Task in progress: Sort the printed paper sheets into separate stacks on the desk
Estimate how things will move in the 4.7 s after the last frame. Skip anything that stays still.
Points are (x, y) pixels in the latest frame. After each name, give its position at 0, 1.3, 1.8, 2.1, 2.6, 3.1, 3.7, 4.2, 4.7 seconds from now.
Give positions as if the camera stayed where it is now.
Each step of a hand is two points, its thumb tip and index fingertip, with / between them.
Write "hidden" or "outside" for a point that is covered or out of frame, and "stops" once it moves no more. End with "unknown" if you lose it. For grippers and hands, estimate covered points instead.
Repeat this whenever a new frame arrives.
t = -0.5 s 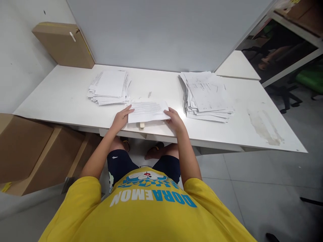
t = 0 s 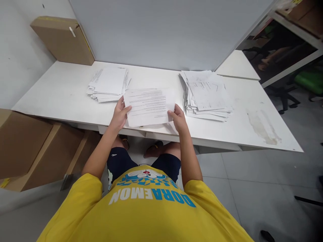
white sheet with printed paragraphs: (148, 108) (164, 138) (163, 134) (161, 135) (161, 136) (167, 138) (223, 93) (205, 88) (205, 88)
left hand: (131, 106)/(128, 94) (140, 120)/(143, 115) (141, 121)/(144, 116) (141, 122)/(145, 117) (141, 123)/(145, 118) (141, 122)/(144, 117) (142, 122)/(145, 118) (142, 123)/(145, 116) (118, 98)/(113, 88)
right hand: (168, 110)/(167, 104) (179, 139)/(177, 135) (177, 138)/(176, 133) (177, 138)/(176, 134) (176, 139)/(176, 134) (185, 140)/(185, 136) (214, 111)/(223, 106) (205, 104)/(224, 101) (193, 113)/(203, 109)

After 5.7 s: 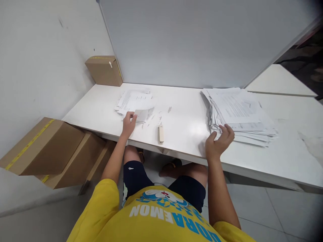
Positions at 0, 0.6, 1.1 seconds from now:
mostly blank white sheet with border lines: (140, 110) (151, 131) (167, 155)
white sheet with short printed lines: (140, 97) (140, 97) (137, 108)
left hand: (136, 115)/(134, 118) (128, 121)/(129, 125) (140, 122)/(140, 113)
right hand: (213, 132)/(217, 126) (167, 132)/(163, 123) (183, 154)/(181, 146)

